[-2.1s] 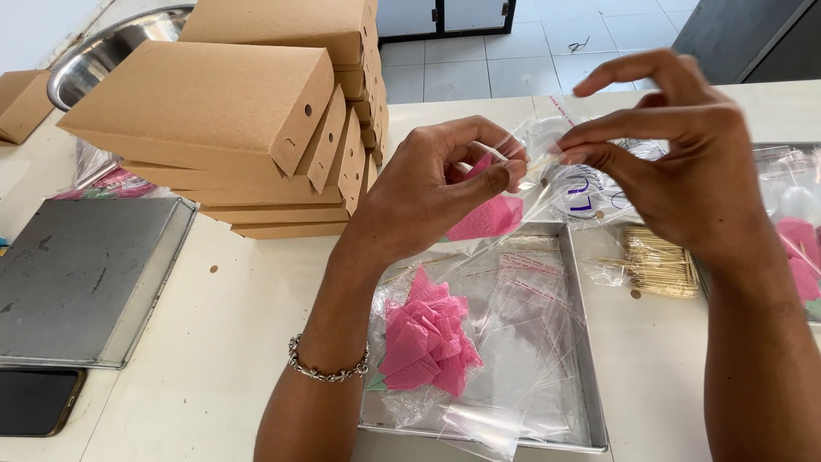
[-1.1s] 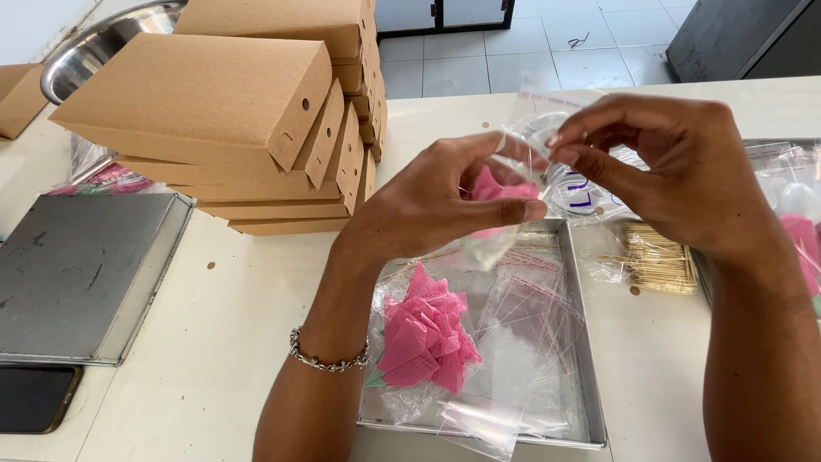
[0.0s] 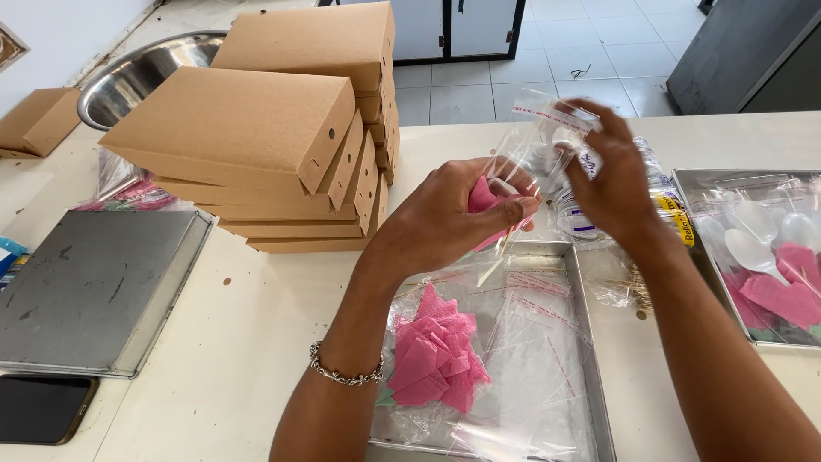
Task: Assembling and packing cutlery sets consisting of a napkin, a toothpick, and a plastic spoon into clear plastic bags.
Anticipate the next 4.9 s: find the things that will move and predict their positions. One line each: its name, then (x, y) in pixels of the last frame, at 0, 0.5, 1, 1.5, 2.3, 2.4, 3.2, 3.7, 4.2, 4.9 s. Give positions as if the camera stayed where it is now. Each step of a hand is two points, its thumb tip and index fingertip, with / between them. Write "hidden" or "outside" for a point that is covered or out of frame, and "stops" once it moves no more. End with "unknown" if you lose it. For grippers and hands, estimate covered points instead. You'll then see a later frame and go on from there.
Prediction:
clear plastic bag: (516, 180) (515, 184) (505, 193) (513, 205) (521, 202) (516, 204) (519, 166) (763, 213) hidden hidden
pink folded napkin: (491, 209) (489, 211) (481, 234) (473, 264) (470, 263) (470, 264) (518, 240) (767, 244) hidden hidden
wooden toothpick: (504, 243) (500, 248) (492, 259) (483, 281) (475, 282) (478, 281) hidden hidden hidden hidden
white plastic spoon: (573, 139) (693, 42) (551, 139) (539, 186) (527, 208) (517, 214) (529, 186) (776, 214) hidden hidden
left hand: (538, 203)/(498, 224) (534, 206)/(527, 206) (537, 203)/(526, 210) (544, 213)/(531, 224) (549, 207)/(536, 218) (545, 205)/(534, 218) (549, 182)/(532, 184) (525, 168)/(529, 131) (556, 213)/(568, 184) (318, 195)/(349, 161)
right hand: (564, 149)/(559, 115) outside/(817, 34) (629, 108)/(599, 86) (592, 136)/(584, 99) (583, 140)/(589, 144) (568, 152)/(566, 146) (539, 193)/(575, 106) (780, 223)/(786, 212) (707, 263)/(723, 225) (606, 110)/(615, 112)

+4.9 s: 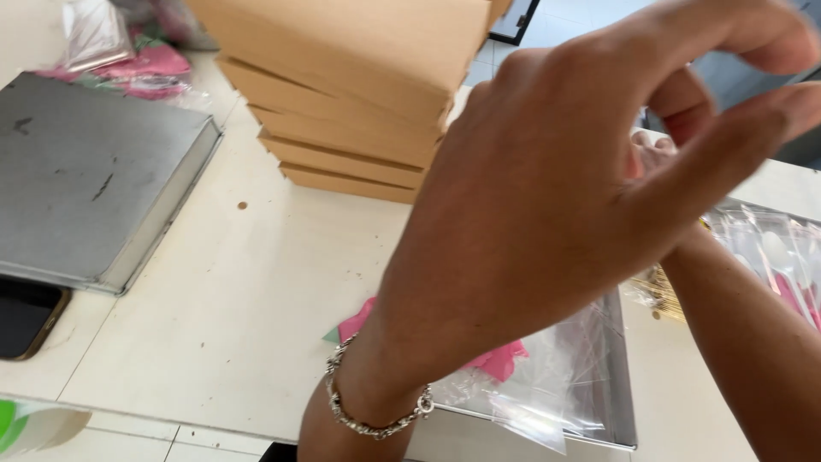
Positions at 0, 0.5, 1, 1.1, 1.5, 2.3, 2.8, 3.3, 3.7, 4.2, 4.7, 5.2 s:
white plastic spoon: hidden hidden hidden hidden (717, 129) (647, 210) (602, 233) (641, 217) (615, 225) (594, 247) (573, 269) (554, 289)
clear plastic bag: hidden hidden hidden hidden hidden hidden hidden (566, 349) (574, 346) (603, 337) (534, 244) (553, 207)
left hand: (683, 148)/(688, 113) (609, 179)/(612, 149) (599, 198)/(603, 166) (620, 192)/(630, 160) (710, 175)/(702, 134) (686, 233)/(666, 234) (622, 254)/(619, 247) (577, 347)/(556, 315) (591, 320)/(569, 296) (624, 318)/(595, 298) (556, 227)/(534, 221) (584, 192)/(562, 180)
right hand: (656, 123)/(663, 128) (720, 131)/(730, 130) unknown

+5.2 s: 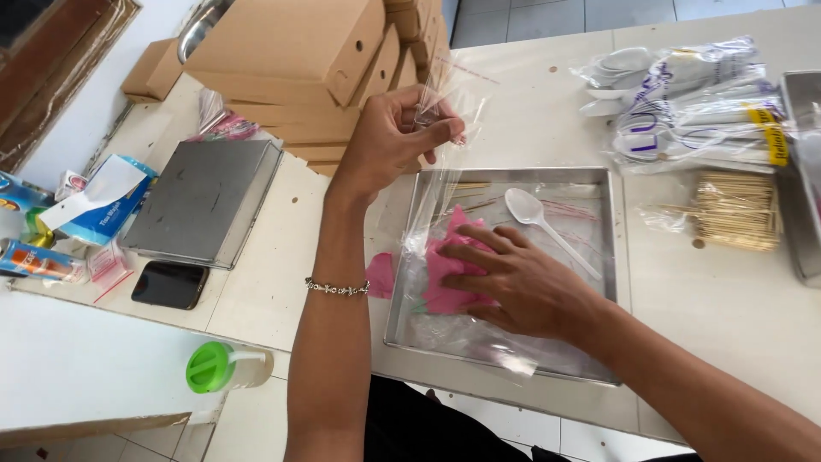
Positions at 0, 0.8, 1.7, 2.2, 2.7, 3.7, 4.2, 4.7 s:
clear plastic bag: (439, 148) (284, 119) (335, 119) (433, 149) (439, 121) (470, 129) (481, 125) (483, 127)
pink folded napkin: (380, 276) (380, 276) (380, 276) (459, 274) (576, 154) (629, 125) (618, 104) (578, 109)
left hand: (465, 127)/(456, 120) (296, 93)/(291, 101) (376, 139)/(328, 133) (462, 158)/(429, 147) (471, 133)/(455, 124) (496, 143)/(474, 141) (501, 144)/(488, 142) (504, 142)/(498, 139)
right hand: (462, 312)/(442, 287) (383, 306)/(373, 284) (438, 222)/(433, 204) (428, 306)/(424, 288) (533, 174)/(507, 142) (608, 112)/(568, 97) (565, 105)/(551, 90) (535, 120)/(547, 19)

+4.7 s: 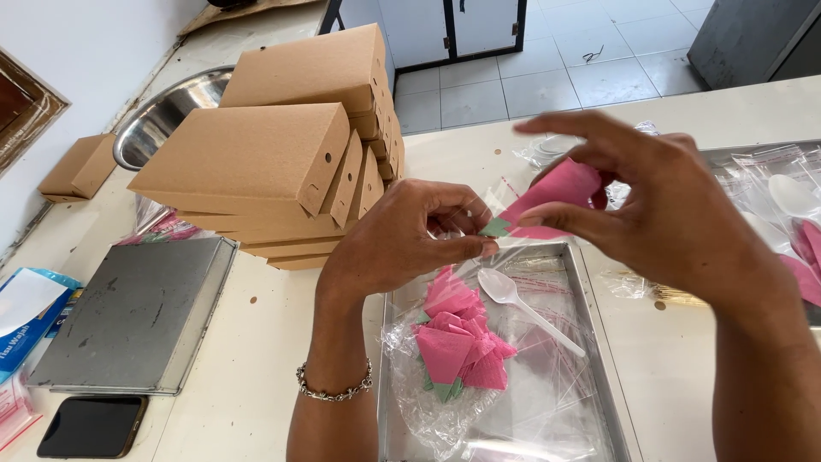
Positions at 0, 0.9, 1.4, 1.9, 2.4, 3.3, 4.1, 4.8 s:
pink folded napkin: (552, 201) (504, 206) (501, 204) (496, 204) (493, 209) (482, 219) (474, 239) (460, 268)
left hand: (500, 248)/(488, 241) (501, 238)/(428, 227) (499, 234)/(427, 227) (496, 233)/(433, 232) (499, 237)/(461, 239) (506, 237)/(476, 239) (495, 205)/(499, 237) (494, 198)/(491, 235)
right hand: (526, 225)/(524, 136) (538, 211)/(533, 196) (544, 200)/(542, 196) (545, 208)/(548, 185) (530, 212)/(514, 192) (528, 232)/(489, 221) (512, 251)/(478, 244) (513, 253)/(482, 235)

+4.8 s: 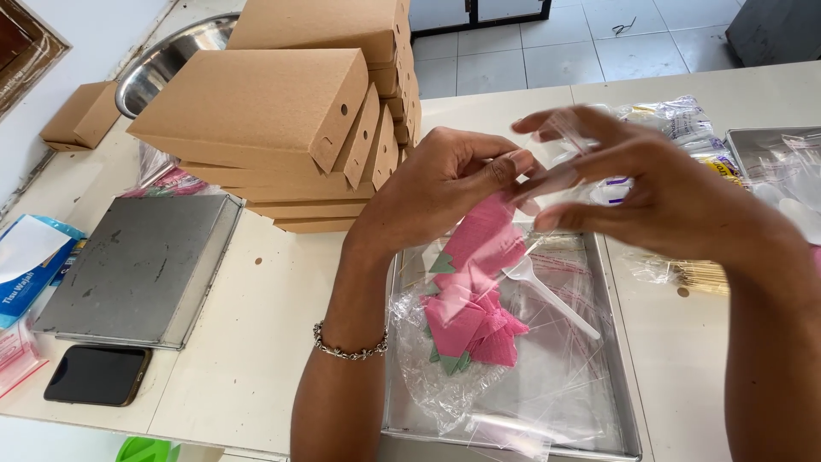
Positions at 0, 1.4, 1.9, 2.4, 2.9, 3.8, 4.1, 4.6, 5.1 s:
white plastic spoon: (541, 289) (551, 253) (764, 29) (598, 99) (504, 160) (458, 129) (449, 136) (455, 140) (472, 142)
clear plastic bag: (503, 205) (504, 144) (517, 149) (522, 151) (497, 167) (461, 129) (452, 137) (456, 138) (476, 138)
pink folded napkin: (485, 237) (466, 172) (475, 176) (482, 178) (462, 200) (420, 180) (414, 183) (418, 186) (436, 189)
left hand: (530, 162)/(521, 204) (508, 175)/(499, 162) (518, 180)/(514, 163) (527, 179)/(515, 162) (518, 170)/(503, 166) (466, 138)/(469, 113) (456, 142)/(461, 117) (461, 148)/(469, 126) (488, 151)/(486, 139)
right hand: (544, 225)/(511, 204) (546, 228)/(541, 229) outside (650, 81)/(687, 25) (555, 159)/(541, 72) (480, 249)/(462, 251) (465, 260)/(443, 253) (457, 245)/(432, 244) (449, 250)/(459, 255)

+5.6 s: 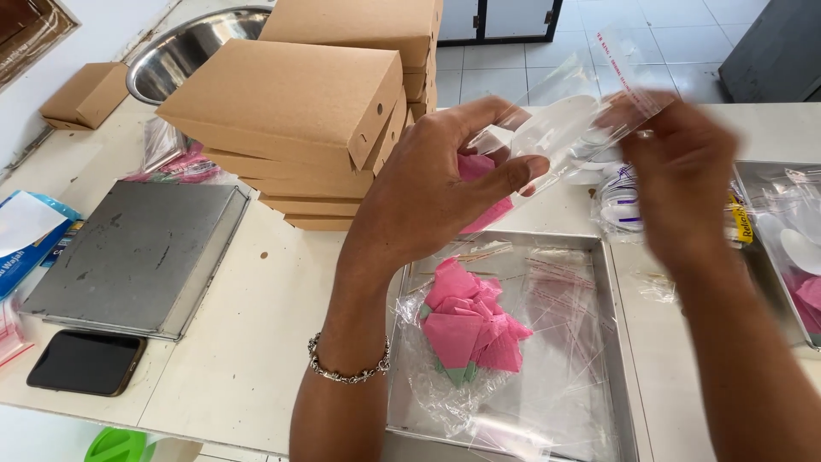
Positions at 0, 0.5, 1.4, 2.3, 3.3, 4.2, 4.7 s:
white plastic spoon: (520, 157) (532, 173) (554, 189) (607, 214) (601, 220) (804, 194) hidden
clear plastic bag: (532, 141) (549, 161) (569, 174) (606, 201) (605, 207) (797, 185) hidden
pink folded napkin: (481, 190) (492, 200) (509, 211) (585, 241) (595, 245) (808, 224) hidden
wooden toothpick: hidden (662, 133) (597, 175) (647, 187) (628, 215) hidden hidden
left hand: (552, 155)/(537, 151) (567, 176)/(536, 153) (584, 194)/(558, 167) (597, 198)/(587, 184) (600, 198)/(587, 165) (580, 120)/(566, 92) (571, 123)/(580, 115)
right hand: (609, 130)/(605, 118) (706, 93)/(687, 112) (626, 165)/(637, 139) (666, 128)/(660, 125) (657, 138)/(649, 128) (811, 191)/(802, 174) (664, 195)/(664, 153)

